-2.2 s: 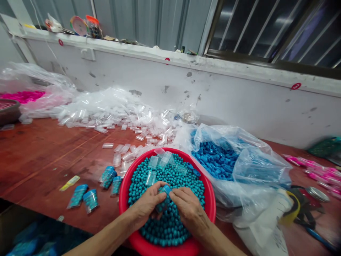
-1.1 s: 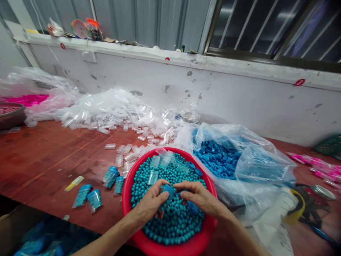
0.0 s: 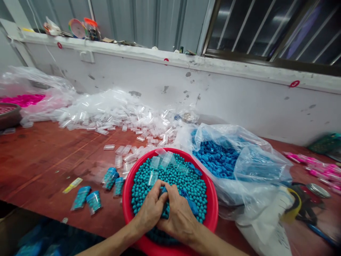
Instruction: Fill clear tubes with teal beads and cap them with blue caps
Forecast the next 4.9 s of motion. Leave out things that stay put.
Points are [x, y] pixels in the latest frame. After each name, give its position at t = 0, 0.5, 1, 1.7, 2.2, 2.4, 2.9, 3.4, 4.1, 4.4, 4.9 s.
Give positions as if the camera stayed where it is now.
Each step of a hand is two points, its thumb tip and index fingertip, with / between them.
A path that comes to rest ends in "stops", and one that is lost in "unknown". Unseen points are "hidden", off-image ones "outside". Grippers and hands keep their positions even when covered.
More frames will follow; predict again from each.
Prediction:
clear tube of teal beads with blue cap: [165, 197] [162, 195] [155, 201] [93, 188] stops
clear plastic tube: hidden hidden [163, 188] [165, 189] [170, 189] [174, 197] [180, 190] [178, 189] [176, 190] [174, 198] [173, 199]
blue cap: hidden hidden hidden hidden hidden hidden hidden hidden [189, 184] [178, 189] [175, 189]
left hand: [169, 190]/[171, 189] [167, 191]/[166, 184] [159, 203]/[162, 194] [131, 188]/[135, 180] [169, 194]/[168, 193] [175, 195]/[171, 197] [185, 183]/[179, 186] [181, 186]/[176, 185] [176, 186]/[174, 186] [179, 194]/[175, 194] [179, 196]/[176, 185]
right hand: [159, 219]/[161, 185] [157, 225]/[164, 180] [153, 230]/[156, 190] [164, 204]/[161, 189] [177, 189]/[173, 183] [192, 184]/[188, 177] [195, 193]/[187, 187] [188, 197]/[183, 191] [186, 180]/[184, 182] [178, 188]/[179, 190] [180, 191]/[175, 191]

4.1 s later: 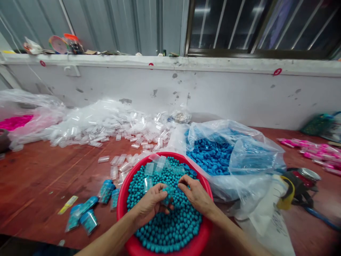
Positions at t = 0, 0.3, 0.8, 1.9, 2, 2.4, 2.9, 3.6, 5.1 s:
clear plastic tube: [168, 196] [166, 204] [166, 205] [164, 202] [164, 202] [162, 203] [98, 197] [83, 203] [83, 203]
clear plastic tube: [148, 184] [148, 184] [148, 184] [148, 184] [148, 184] [148, 184] [148, 185] hidden [160, 200]
blue cap: [183, 186] [171, 193] [169, 194] [166, 193] [165, 194] [163, 195] [106, 189] hidden hidden
left hand: [169, 191]/[168, 191] [173, 199]/[170, 199] [172, 201]/[170, 189] [168, 202]/[168, 184] [168, 202]/[169, 186] [167, 201]/[170, 196] [102, 195]/[103, 187] [146, 199]/[151, 196] [164, 190]/[162, 196]
right hand: [179, 184]/[177, 185] [171, 193]/[173, 194] [174, 195]/[169, 196] [162, 229]/[169, 185] [162, 227]/[168, 186] [160, 221]/[163, 189] [152, 191]/[148, 182] [171, 186]/[164, 182] [178, 201]/[173, 190]

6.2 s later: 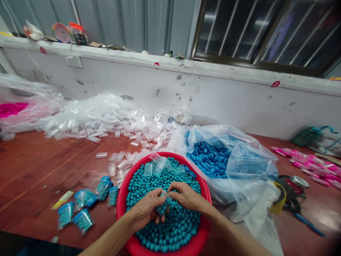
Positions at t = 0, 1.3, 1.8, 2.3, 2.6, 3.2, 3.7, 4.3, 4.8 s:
clear tube of teal beads with blue cap: [91, 201] [91, 201] [91, 201] [91, 201] [91, 201] [91, 201] [91, 201] [69, 205] [53, 208]
clear plastic tube: [163, 203] [163, 199] [164, 202] [166, 204] [165, 208] [165, 206] [157, 201] [101, 185] [89, 183]
blue cap: hidden [168, 189] [168, 195] [168, 197] [168, 198] [167, 197] [158, 194] [103, 180] [96, 179]
clear tube of teal beads with blue cap: [65, 215] [65, 215] [65, 215] [65, 215] [65, 215] [65, 215] [65, 215] [65, 215] [37, 232]
clear tube of teal beads with blue cap: [83, 222] [83, 222] [83, 222] [83, 222] [83, 222] [83, 222] [83, 222] [83, 222] [80, 230]
clear tube of teal beads with blue cap: [112, 197] [112, 197] [112, 197] [112, 197] [112, 197] [112, 197] [112, 197] [114, 192] [95, 193]
left hand: [168, 196]/[167, 199] [168, 195]/[167, 196] [169, 197]/[170, 189] [170, 199]/[171, 192] [171, 201]/[172, 195] [170, 203]/[172, 193] [158, 197]/[160, 192] [114, 193]/[114, 179] [95, 192]/[98, 184]
right hand: [171, 195]/[169, 198] [173, 193]/[165, 192] [173, 201]/[169, 205] [175, 203]/[168, 205] [176, 197]/[174, 193] [164, 227]/[165, 191] [160, 227]/[163, 189] [166, 216]/[162, 199] [178, 184]/[179, 172]

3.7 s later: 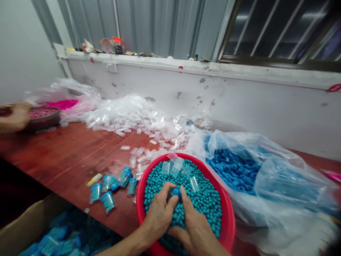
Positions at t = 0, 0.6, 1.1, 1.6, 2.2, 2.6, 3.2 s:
clear tube of teal beads with blue cap: [114, 186] [99, 185] [88, 185] stops
clear plastic tube: [175, 198] [124, 173] [114, 170] stops
clear plastic tube: [194, 184] [194, 184] [196, 183] [189, 187] [180, 193] [178, 195] [169, 185]
blue cap: [176, 192] [126, 169] [120, 167] stops
clear tube of teal beads with blue cap: [95, 193] [95, 193] [77, 200] [79, 199] [79, 199] [79, 199] hidden
clear tube of teal beads with blue cap: [108, 202] [108, 202] [105, 209] stops
clear tube of teal beads with blue cap: [132, 186] [134, 182] [118, 180] [115, 185] stops
left hand: [176, 195]/[178, 191] [133, 183]/[135, 170] [118, 179]/[121, 172] [165, 175]/[170, 171] [183, 195]/[186, 190] [183, 193]/[181, 198] [178, 183]/[174, 180]
right hand: [175, 226]/[181, 189] [181, 218]/[177, 199] [196, 188]/[197, 176] [199, 198]/[194, 203] [182, 202]/[177, 181] [187, 197]/[182, 197] [186, 190]/[184, 176]

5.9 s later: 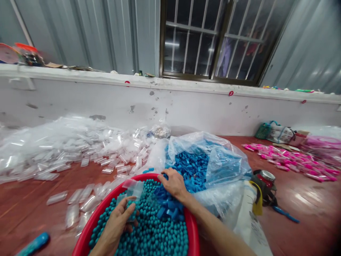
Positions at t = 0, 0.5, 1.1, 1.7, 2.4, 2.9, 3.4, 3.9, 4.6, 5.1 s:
clear plastic tube: [131, 212] [131, 210] [131, 212] [129, 227] [134, 252] outside outside [134, 253] [139, 255] outside
blue cap: hidden hidden hidden [158, 252] [143, 236] [139, 239] [133, 245] [138, 238] [142, 241] [132, 243]
left hand: [138, 200]/[136, 198] [138, 201]/[137, 199] [137, 201]/[137, 199] [136, 215]/[139, 211] [139, 246]/[140, 240] [141, 253]/[143, 229] [137, 250]/[140, 234] [140, 248]/[142, 224] [146, 248]/[147, 235] [131, 255]/[136, 240]

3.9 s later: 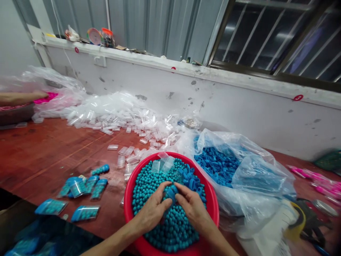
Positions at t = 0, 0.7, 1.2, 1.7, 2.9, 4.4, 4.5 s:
clear plastic tube: [168, 198] [172, 201] [164, 200] hidden [97, 201] stops
clear plastic tube: hidden hidden hidden [177, 173] [170, 204] [163, 204] [162, 203]
blue cap: [172, 191] [175, 193] [166, 193] hidden [89, 202] stops
left hand: [171, 198]/[172, 185] [178, 200]/[178, 193] [166, 198]/[169, 192] [118, 185]/[120, 175] [171, 201]/[175, 201] [170, 199]/[169, 196] [170, 198]/[168, 194]
right hand: [175, 195]/[172, 181] [167, 219]/[173, 188] [162, 221]/[168, 187] [179, 176]/[175, 176] [168, 202]/[162, 205] [177, 199]/[168, 193] [178, 202]/[169, 194]

